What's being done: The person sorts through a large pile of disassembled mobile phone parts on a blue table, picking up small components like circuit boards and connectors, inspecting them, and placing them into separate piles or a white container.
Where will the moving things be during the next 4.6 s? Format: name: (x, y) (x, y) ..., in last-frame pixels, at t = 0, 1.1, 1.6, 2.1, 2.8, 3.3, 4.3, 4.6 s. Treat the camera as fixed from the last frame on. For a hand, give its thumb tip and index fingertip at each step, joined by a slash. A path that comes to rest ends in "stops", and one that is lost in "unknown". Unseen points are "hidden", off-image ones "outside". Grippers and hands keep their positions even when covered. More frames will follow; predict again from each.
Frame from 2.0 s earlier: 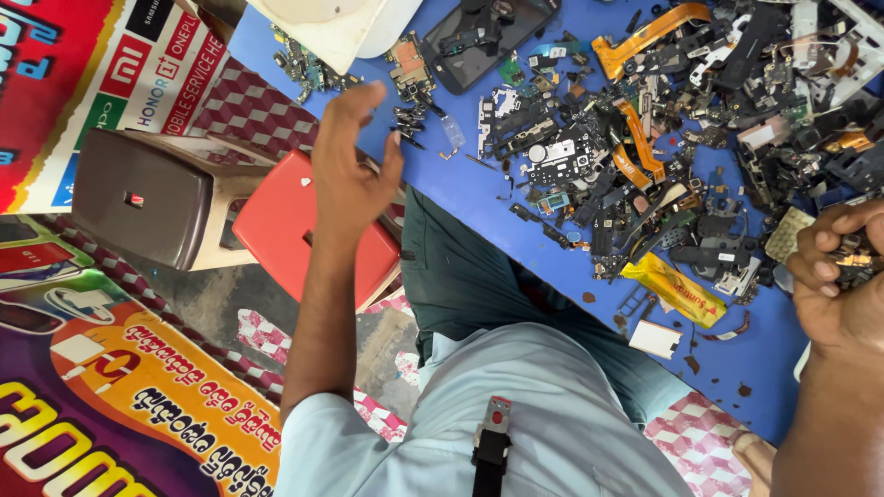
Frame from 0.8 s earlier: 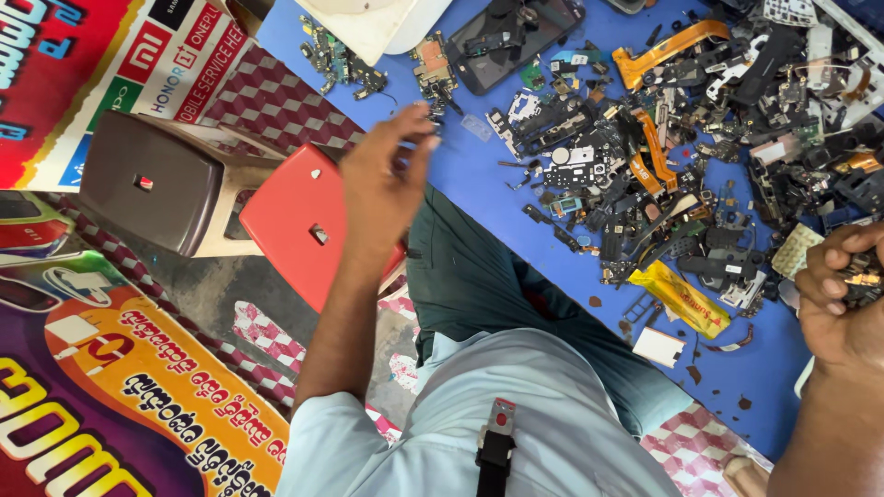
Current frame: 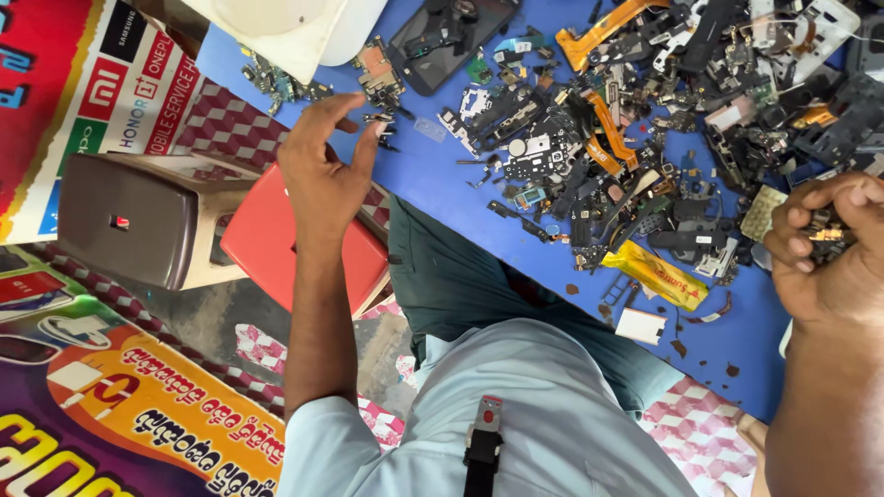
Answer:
handful of small phone components: (827, 236) (843, 243) (833, 239) hidden hidden hidden (814, 255) (788, 253)
left hand: (379, 125)/(361, 99) (527, 225)/(533, 121) (489, 183)/(483, 169) (434, 151)/(418, 145) (464, 178)/(455, 157) (514, 236)/(508, 222) (538, 194)/(533, 184) (731, 243)/(744, 219)

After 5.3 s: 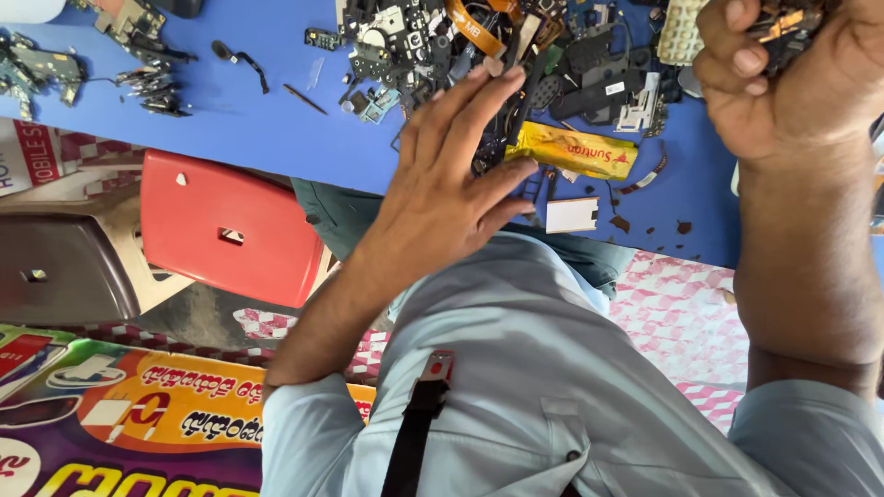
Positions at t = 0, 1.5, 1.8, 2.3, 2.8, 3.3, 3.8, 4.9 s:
handful of small phone components: (785, 30) (763, 34) (755, 37) (756, 39) (761, 43) (779, 31) (786, 14) (763, 18)
left hand: (532, 212)/(531, 167) (375, 102)/(369, 90) (463, 149)/(458, 117) (515, 232)/(525, 216) (551, 234)/(543, 205) (439, 193)/(400, 154) (480, 196)/(434, 97) (319, 33)/(293, 17)
right hand: outside/(775, 40) outside/(759, 33) outside/(755, 50) (797, 2)/(749, 45) outside/(761, 21) outside/(772, 23) outside/(781, 14) outside/(760, 20)

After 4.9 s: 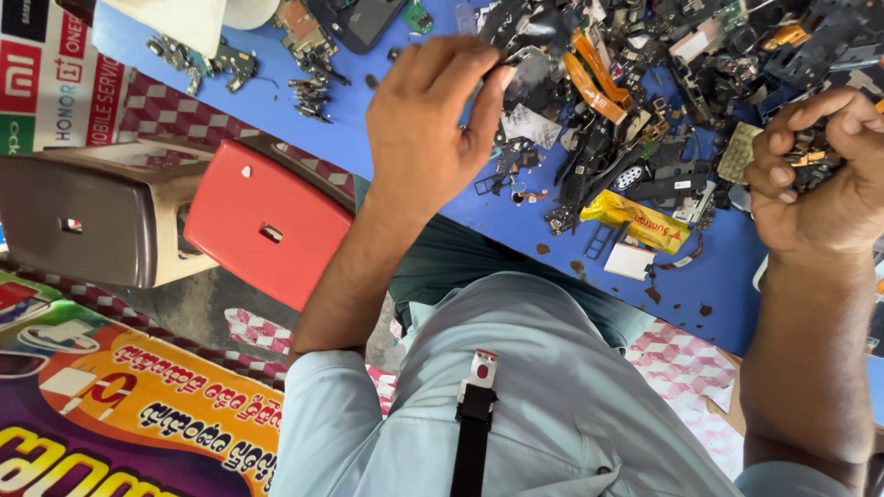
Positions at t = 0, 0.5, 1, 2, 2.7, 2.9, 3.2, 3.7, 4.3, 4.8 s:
handful of small phone components: (811, 156) (803, 163) (801, 160) (797, 164) (802, 161) (797, 160) (798, 161) (806, 163) (800, 165) (796, 171)
black and silver phone frame plate: hidden hidden (448, 46) (528, 100) (519, 129) (508, 130) (498, 129) (491, 109) (446, 87) (400, 40)
left hand: (503, 73)/(490, 57) (523, 58)/(510, 47) (462, 67)/(438, 6) (549, 123)/(538, 49) (495, 150)/(504, 154) (482, 151)/(480, 156) (475, 146)/(464, 149) (465, 135)/(458, 131) (396, 105)/(400, 97) outside
right hand: (846, 127)/(808, 157) (830, 134)/(799, 155) (824, 129)/(798, 151) (821, 120)/(797, 145) (824, 124)/(799, 146) (821, 124)/(794, 150) (822, 124)/(793, 152) (834, 126)/(807, 157) (823, 134)/(800, 163) (815, 137)/(790, 158)

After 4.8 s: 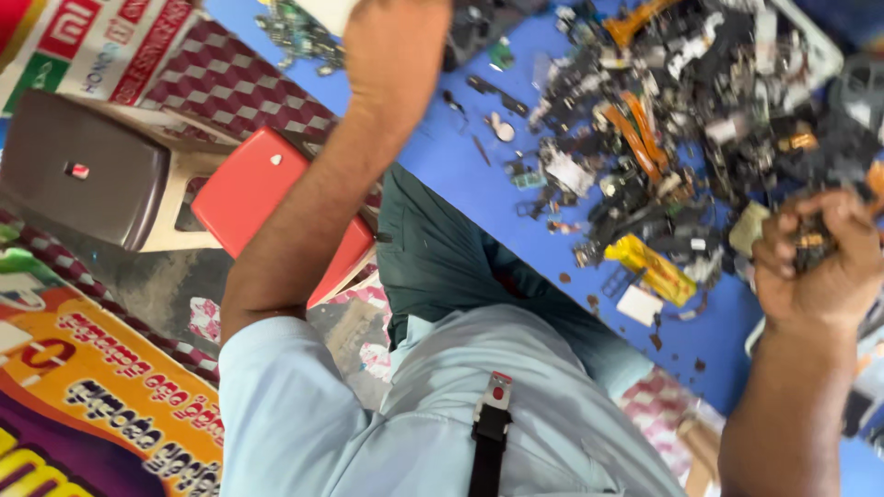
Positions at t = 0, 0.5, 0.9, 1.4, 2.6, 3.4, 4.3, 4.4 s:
handful of small phone components: (812, 242) (807, 232) (808, 234) (821, 236) (847, 242) (819, 244) outside outside
long orange flex cable: (644, 127) (644, 127) (644, 127) (644, 127) (665, 67) (707, 99) (746, 147) (752, 152)
black and silver phone frame plate: (483, 63) (454, 24) outside stops
left hand: (416, 12)/(418, 5) outside (542, 94)/(530, 66) (688, 291)/(684, 184) (681, 77)/(681, 84) (741, 114)/(748, 111) (778, 141)/(796, 153) (784, 151)/(799, 166)
right hand: (832, 214)/(808, 229) (828, 201)/(809, 216) (831, 201)/(810, 217) (843, 208)/(819, 222) (883, 212)/(853, 231) (838, 203)/(823, 212) (861, 223)/(864, 226) (859, 219)/(862, 227)

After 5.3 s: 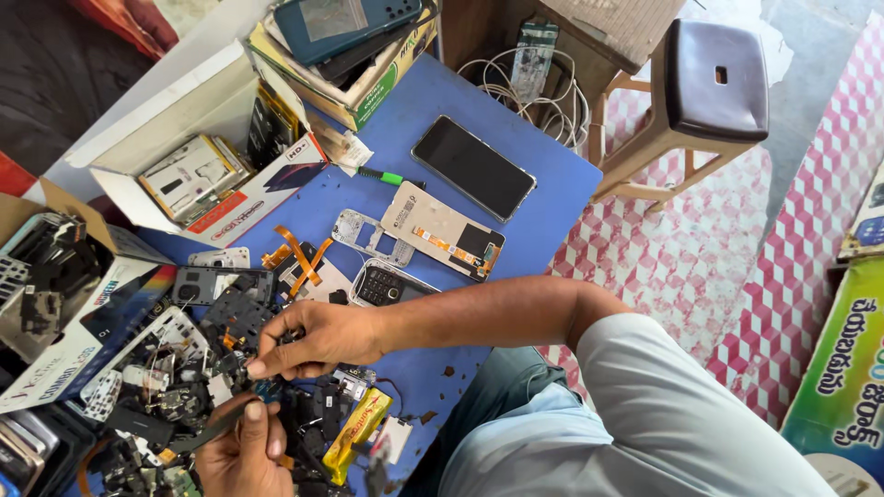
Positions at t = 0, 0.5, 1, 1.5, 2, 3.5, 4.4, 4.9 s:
handful of small phone components: hidden hidden (295, 334) (300, 346) (314, 351) (305, 335) (307, 338) (305, 343)
long orange flex cable: (214, 425) (221, 455) (219, 414) (222, 425) (219, 420) (238, 414) (239, 419) (241, 422)
small blue circuit board: (267, 391) (263, 380) (260, 367) (267, 375) (267, 378) (280, 374) (279, 381) (279, 384)
left hand: (254, 404)/(257, 401) (245, 417)/(239, 399) (256, 405)/(232, 375) (247, 396)/(245, 385) (238, 399)/(239, 389) (268, 387)/(261, 380) (263, 392)/(251, 394) (269, 396)/(256, 400)
right hand: (258, 371)/(273, 378) (260, 392)/(284, 399) (275, 368)/(291, 363) (284, 375)/(296, 369) (283, 356)/(294, 361) (280, 364)/(292, 364) (283, 367)/(298, 364) (283, 377)/(299, 370)

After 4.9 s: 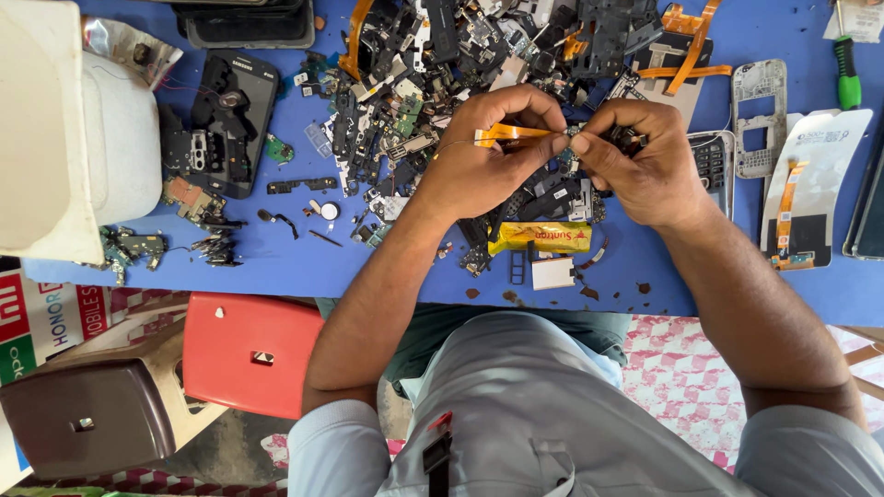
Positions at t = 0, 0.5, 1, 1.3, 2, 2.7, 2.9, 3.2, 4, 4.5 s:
handful of small phone components: (626, 141) (631, 134) (633, 133) (631, 126) (681, 105) (665, 109) (637, 138) (673, 140) (750, 96) (705, 89)
long orange flex cable: (514, 131) (520, 130) (518, 132) (512, 125) (489, 128) (470, 112) (460, 119) (455, 112) (523, 134) (531, 158)
small blue circuit board: (572, 144) (580, 135) (581, 133) (579, 124) (617, 97) (608, 110) (586, 159) (639, 120) (716, 76) (667, 82)
left hand: (565, 143)/(556, 133) (572, 138)/(564, 126) (565, 135)/(567, 121) (572, 128)/(560, 108) (561, 121)/(571, 115) (529, 106)/(547, 109) (482, 82)/(496, 103) (462, 73)/(471, 95) (526, 104)/(529, 143) (530, 118)/(554, 131)
right hand: (573, 141)/(581, 152) (586, 128)/(588, 143) (584, 124)/(584, 137) (578, 122)/(581, 132) (633, 90)/(636, 114) (625, 103)/(630, 119) (602, 138)/(608, 154) (663, 96)/(667, 112) (740, 48)/(751, 59) (688, 66)/(693, 87)

